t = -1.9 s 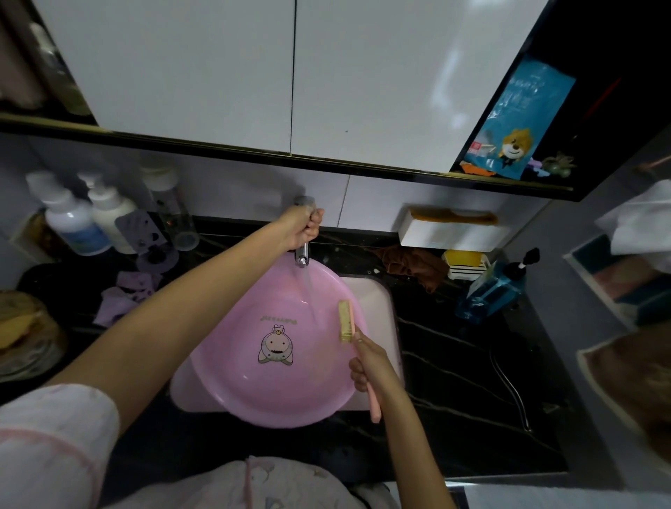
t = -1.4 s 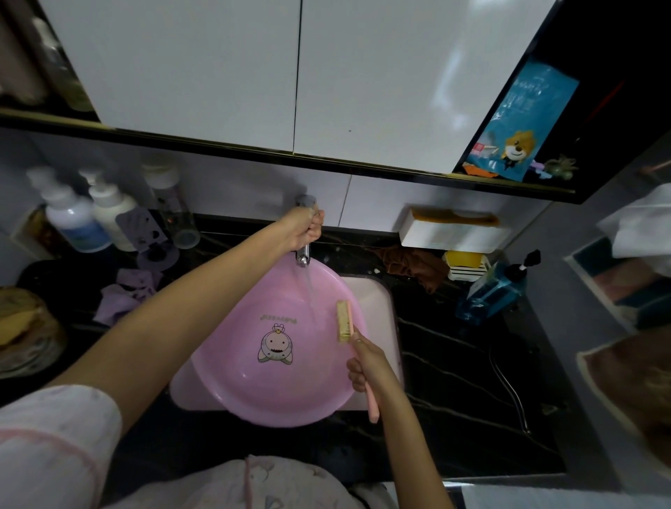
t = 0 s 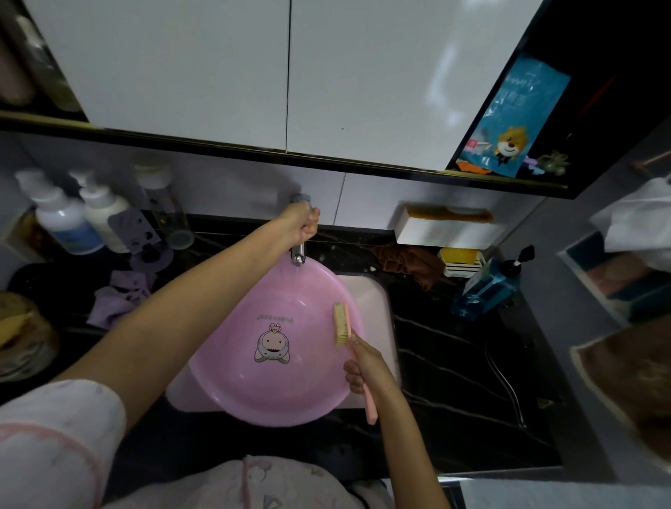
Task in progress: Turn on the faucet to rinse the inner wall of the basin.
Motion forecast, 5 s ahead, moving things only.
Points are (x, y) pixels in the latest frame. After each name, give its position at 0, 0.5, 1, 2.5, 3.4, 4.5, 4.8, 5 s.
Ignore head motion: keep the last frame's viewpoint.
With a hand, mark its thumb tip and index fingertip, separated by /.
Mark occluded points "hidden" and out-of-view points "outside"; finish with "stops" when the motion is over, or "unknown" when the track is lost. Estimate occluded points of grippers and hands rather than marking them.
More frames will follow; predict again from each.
pink plastic basin with cartoon print: (276, 341) (276, 341) (276, 341) (276, 341) (273, 325) stops
pink scrub brush with yellow bristles: (354, 358) (354, 358) (351, 365) (342, 379) (334, 289) (317, 393) (264, 391) (281, 397)
left hand: (306, 217)/(315, 211) (305, 216)/(316, 211) (283, 269)/(284, 269) (303, 308)/(313, 293) (205, 296)/(209, 257) (208, 288)/(218, 247) stops
right hand: (350, 334)/(340, 339) (349, 333)/(339, 338) (345, 337)/(334, 348) (333, 362)/(343, 348) (337, 289)/(312, 279) (296, 385)/(289, 383) (253, 374)/(240, 365) (270, 385)/(253, 376)

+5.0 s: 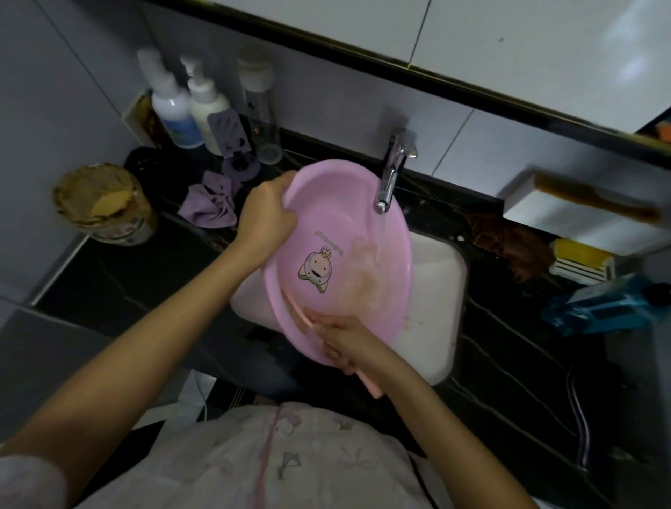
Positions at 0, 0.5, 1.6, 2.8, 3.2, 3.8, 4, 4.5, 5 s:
pink plastic basin with cartoon print: (338, 263) (336, 263) (336, 266) (335, 266) (334, 266) (332, 266) (332, 265) (310, 236) (320, 241)
pink scrub brush with yellow bristles: (327, 340) (396, 305) (427, 269) (370, 352) (292, 290) (392, 318) (404, 284) (400, 252) (385, 254)
left hand: (283, 212)/(305, 173) (284, 210)/(304, 166) (282, 213)/(301, 168) (279, 217)/(298, 174) (282, 201)/(294, 182) (276, 214)/(297, 178) (281, 213)/(300, 173) (292, 177)/(331, 131) (301, 184)/(338, 128)
right hand: (319, 326)/(306, 311) (372, 306)/(380, 304) (429, 269)/(403, 252) (351, 340)/(347, 328) (281, 265)/(266, 271) (389, 313)/(379, 312) (394, 276)/(387, 269) (403, 265)/(389, 234) (391, 263)/(382, 230)

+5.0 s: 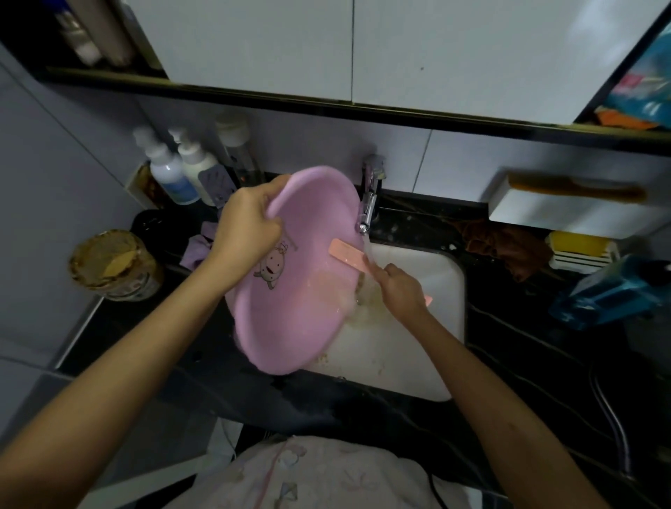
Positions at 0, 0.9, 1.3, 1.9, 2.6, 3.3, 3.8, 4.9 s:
pink plastic basin with cartoon print: (300, 270) (309, 275) (317, 282) (318, 284) (318, 283) (316, 284) (317, 284) (310, 283)
pink scrub brush with yellow bristles: (377, 273) (383, 281) (385, 292) (373, 338) (387, 254) (403, 257) (394, 321) (305, 349)
left hand: (273, 220)/(297, 166) (279, 219)/(299, 169) (278, 230)/(293, 174) (274, 238)/(296, 185) (272, 236)/(294, 183) (269, 240)/(290, 188) (272, 240)/(296, 188) (257, 248)/(277, 197)
right hand: (385, 281)/(370, 251) (382, 284)/(368, 268) (382, 290)/(368, 279) (362, 336)/(357, 332) (377, 256)/(374, 252) (400, 261)/(382, 250) (381, 322)/(387, 331) (290, 333)/(277, 324)

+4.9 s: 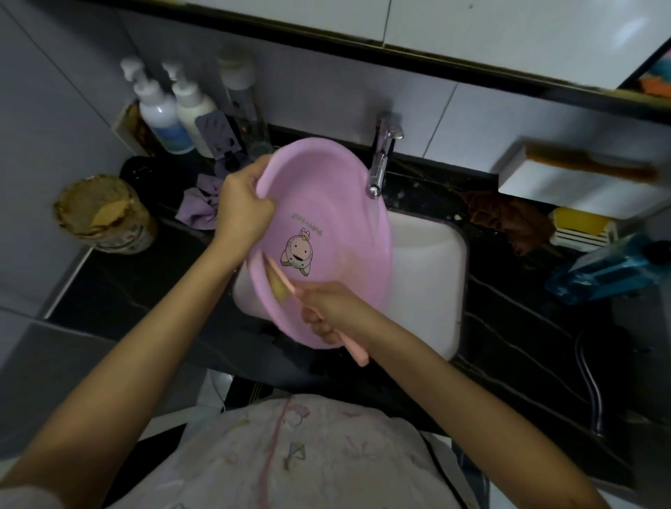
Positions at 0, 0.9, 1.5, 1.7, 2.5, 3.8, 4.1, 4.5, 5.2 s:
pink plastic basin with cartoon print: (320, 244) (314, 247) (322, 258) (329, 260) (318, 242) (322, 238) (311, 234) (303, 233) (331, 261)
pink scrub brush with yellow bristles: (312, 310) (389, 253) (393, 247) (399, 272) (389, 218) (384, 203) (367, 273) (334, 301) (386, 303)
left hand: (266, 203)/(290, 149) (261, 207)/(277, 157) (282, 180)/(312, 163) (302, 180)/(322, 168) (301, 154)/(322, 140) (276, 215)/(280, 136) (292, 164)/(322, 110) (325, 143)/(350, 124) (288, 181)/(321, 165)
right hand: (299, 293)/(283, 284) (384, 255)/(368, 239) (375, 242)/(386, 245) (375, 271)/(390, 274) (388, 225)/(374, 211) (384, 213)/(371, 201) (362, 273)/(351, 264) (338, 303)/(320, 286) (379, 310)/(372, 306)

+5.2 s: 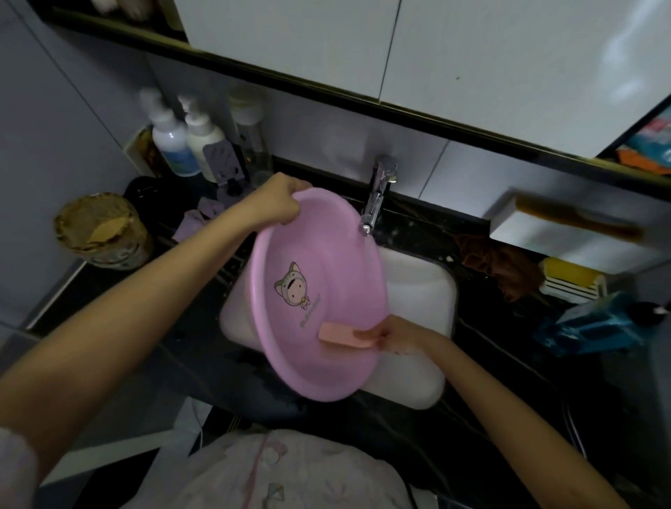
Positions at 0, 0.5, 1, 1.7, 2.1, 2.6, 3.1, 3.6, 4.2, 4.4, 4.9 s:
pink plastic basin with cartoon print: (319, 295) (318, 297) (319, 296) (300, 269) (300, 268) (322, 294) (325, 300) (325, 302) (326, 299) (322, 299) (317, 300)
pink scrub brush with yellow bristles: (372, 340) (379, 248) (376, 316) (360, 309) (369, 295) (382, 320) (382, 261) (385, 293) (378, 294) (380, 312) (377, 316)
left hand: (283, 214)/(317, 201) (301, 209)/(327, 207) (296, 245)/(297, 191) (324, 179)/(341, 170) (307, 185)/(335, 176) (306, 205)/(339, 203) (314, 208)/(339, 208) (313, 212)/(338, 209) (287, 267)/(292, 197) (285, 231)/(298, 199) (304, 207)/(321, 206)
right hand: (364, 347)/(358, 342) (375, 256)/(363, 250) (355, 315)/(364, 322) (360, 313)/(348, 296) (368, 295)/(354, 278) (365, 317)/(370, 317) (371, 259)/(374, 263) (366, 293)/(373, 297) (362, 284)/(377, 309) (357, 309)/(368, 315) (366, 319)/(362, 324)

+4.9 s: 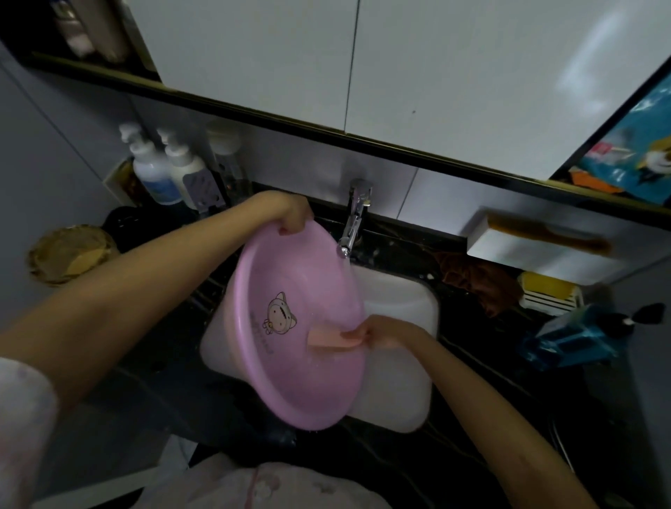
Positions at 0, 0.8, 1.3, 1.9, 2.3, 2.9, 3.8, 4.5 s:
pink plastic basin with cartoon print: (297, 323) (298, 324) (287, 318) (372, 348) (370, 346) (370, 340) (369, 339) (390, 348)
pink scrub brush with yellow bristles: (360, 337) (366, 309) (376, 371) (483, 305) (479, 302) (471, 311) (467, 318) (474, 344)
left hand: (281, 231)/(299, 230) (291, 226)/(309, 227) (286, 239)/(303, 231) (319, 314)/(324, 292) (359, 324)/(380, 315) (350, 331)/(372, 313) (354, 321)/(376, 311) (337, 316)/(336, 316)
right hand: (349, 340)/(344, 346) (354, 307)/(362, 307) (361, 368)/(365, 374) (453, 310)/(461, 300) (447, 305)/(456, 293) (444, 318)/(452, 303) (439, 325)/(444, 305) (452, 340)/(457, 314)

